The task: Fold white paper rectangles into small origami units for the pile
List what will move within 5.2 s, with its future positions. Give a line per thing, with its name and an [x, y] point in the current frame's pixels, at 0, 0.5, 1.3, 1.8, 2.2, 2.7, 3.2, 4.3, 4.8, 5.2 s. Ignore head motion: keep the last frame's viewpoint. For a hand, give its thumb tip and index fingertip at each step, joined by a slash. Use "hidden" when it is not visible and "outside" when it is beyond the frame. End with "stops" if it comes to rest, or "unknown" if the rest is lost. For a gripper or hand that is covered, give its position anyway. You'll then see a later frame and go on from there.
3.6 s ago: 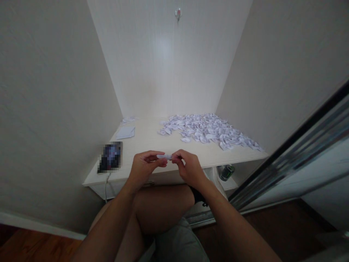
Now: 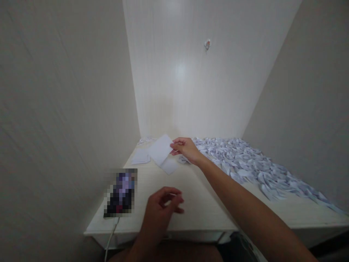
white paper sheet: [161, 149] [190, 152] [189, 152] [190, 152] [193, 151] [193, 150] [192, 152] [185, 168] [184, 166] [179, 163]
white paper sheet: [170, 166] [171, 168] [189, 201] [182, 201] [184, 206] [181, 207] [152, 139] [149, 156] stops
left hand: [181, 198]/[179, 197] [172, 173]/[168, 165] [194, 243]/[196, 212] [181, 216]/[189, 182] [181, 215]/[190, 188] [181, 214]/[184, 194] [150, 143]/[152, 136] [178, 174]/[183, 166] [182, 171]/[179, 172] [176, 165]/[170, 163]
right hand: [169, 144]/[171, 144] [196, 145]/[195, 147] [198, 145]/[195, 147] [199, 146]/[196, 147] [202, 144]/[198, 146] [202, 144]/[199, 146] [201, 145]/[198, 147] [187, 157]/[186, 159] [185, 159]/[183, 161] [185, 164]/[185, 160]

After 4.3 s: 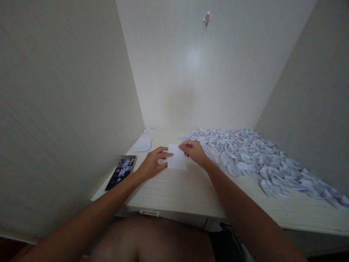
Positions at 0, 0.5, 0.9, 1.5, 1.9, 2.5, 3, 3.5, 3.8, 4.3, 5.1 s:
white paper sheet: [177, 156] [173, 154] [167, 151] [167, 156] stops
left hand: [169, 162]/[174, 155] [169, 159]/[168, 159] [163, 153]/[160, 151] [162, 154]/[158, 148] [161, 154]/[158, 150] [161, 154]/[159, 150] [163, 156]/[161, 152] [166, 157]/[162, 151] [167, 158]/[162, 152] [168, 159]/[163, 153] [175, 162]/[166, 156]
right hand: [179, 146]/[179, 149] [175, 148]/[175, 150] [172, 152]/[175, 149] [170, 154]/[175, 154] [170, 154]/[174, 153] [170, 153]/[168, 148] [169, 154]/[169, 154] stops

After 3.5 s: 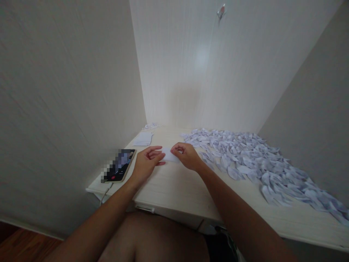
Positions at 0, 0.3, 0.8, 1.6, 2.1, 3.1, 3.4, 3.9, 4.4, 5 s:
left hand: [166, 153]/[162, 147] [167, 154]/[163, 148] [168, 155]/[163, 148] [175, 159]/[166, 152] [178, 160]/[171, 160] [168, 153]/[166, 164] [163, 152]/[162, 162] [160, 150]/[160, 158] [164, 148]/[164, 148] [165, 152]/[162, 150]
right hand: [171, 150]/[171, 153] [171, 149]/[172, 152] [171, 149]/[173, 151] [171, 148]/[172, 151] [174, 145]/[175, 148] [172, 148]/[173, 150] [171, 149]/[172, 151] [171, 149]/[172, 151] [165, 154]/[164, 155] [165, 155]/[166, 152]

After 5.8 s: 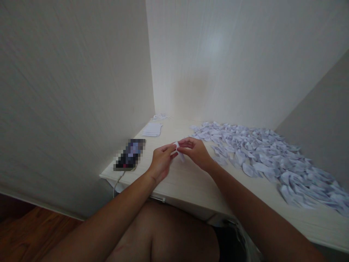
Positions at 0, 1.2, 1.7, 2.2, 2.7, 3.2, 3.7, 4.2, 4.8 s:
white paper sheet: [179, 151] [181, 162] [178, 163] [174, 168] [174, 168] [179, 162] [181, 161] [189, 163] [183, 149]
left hand: [179, 144]/[179, 144] [174, 150]/[169, 150] [179, 156]/[175, 151] [171, 162]/[171, 156] [170, 160]/[169, 152] [176, 151]/[180, 154] [180, 157]/[177, 151] [183, 165]/[187, 162] [180, 156]/[181, 157]
right hand: [177, 149]/[178, 144] [185, 156]/[183, 151] [180, 158]/[180, 155] [179, 166]/[178, 162] [179, 165]/[176, 160] [183, 153]/[184, 156] [184, 152]/[185, 156] [187, 151]/[186, 151] [185, 155]/[183, 158]

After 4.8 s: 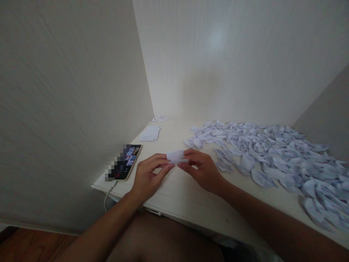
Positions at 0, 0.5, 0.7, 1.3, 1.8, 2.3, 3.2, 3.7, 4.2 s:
white paper sheet: [176, 156] [178, 157] [179, 157] [179, 160] [177, 161] [177, 162] [176, 165] [174, 163] [175, 161]
left hand: [173, 165]/[174, 165] [176, 162]/[172, 150] [175, 160]/[172, 151] [177, 160]/[173, 153] [178, 162]/[178, 160] [176, 160]/[177, 158] [176, 158]/[178, 158] [173, 156]/[177, 154] [175, 159]/[178, 157]
right hand: [178, 164]/[176, 166] [178, 160]/[185, 167] [178, 160]/[185, 166] [177, 160]/[180, 162] [181, 160]/[179, 160] [181, 158]/[181, 162] [179, 160]/[180, 164] [181, 156]/[178, 158] [183, 155]/[182, 157]

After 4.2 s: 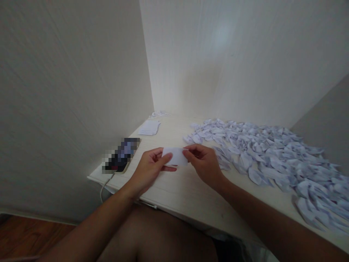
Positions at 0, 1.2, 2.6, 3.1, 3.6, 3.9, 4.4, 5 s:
white paper sheet: [174, 156] [171, 157] [174, 161] [173, 161] [174, 161] [174, 164] stops
left hand: [175, 153]/[177, 152] [180, 160]/[177, 149] [177, 156]/[177, 153] [176, 153]/[174, 153] [176, 155]/[176, 155] [177, 156]/[177, 157] [177, 156]/[176, 160] [176, 158]/[173, 167]
right hand: [183, 151]/[182, 152] [179, 153]/[178, 157] [177, 158]/[176, 157] [178, 157]/[176, 156] [178, 156]/[176, 161] [177, 158]/[177, 163] [178, 159]/[178, 166] [179, 158]/[180, 164]

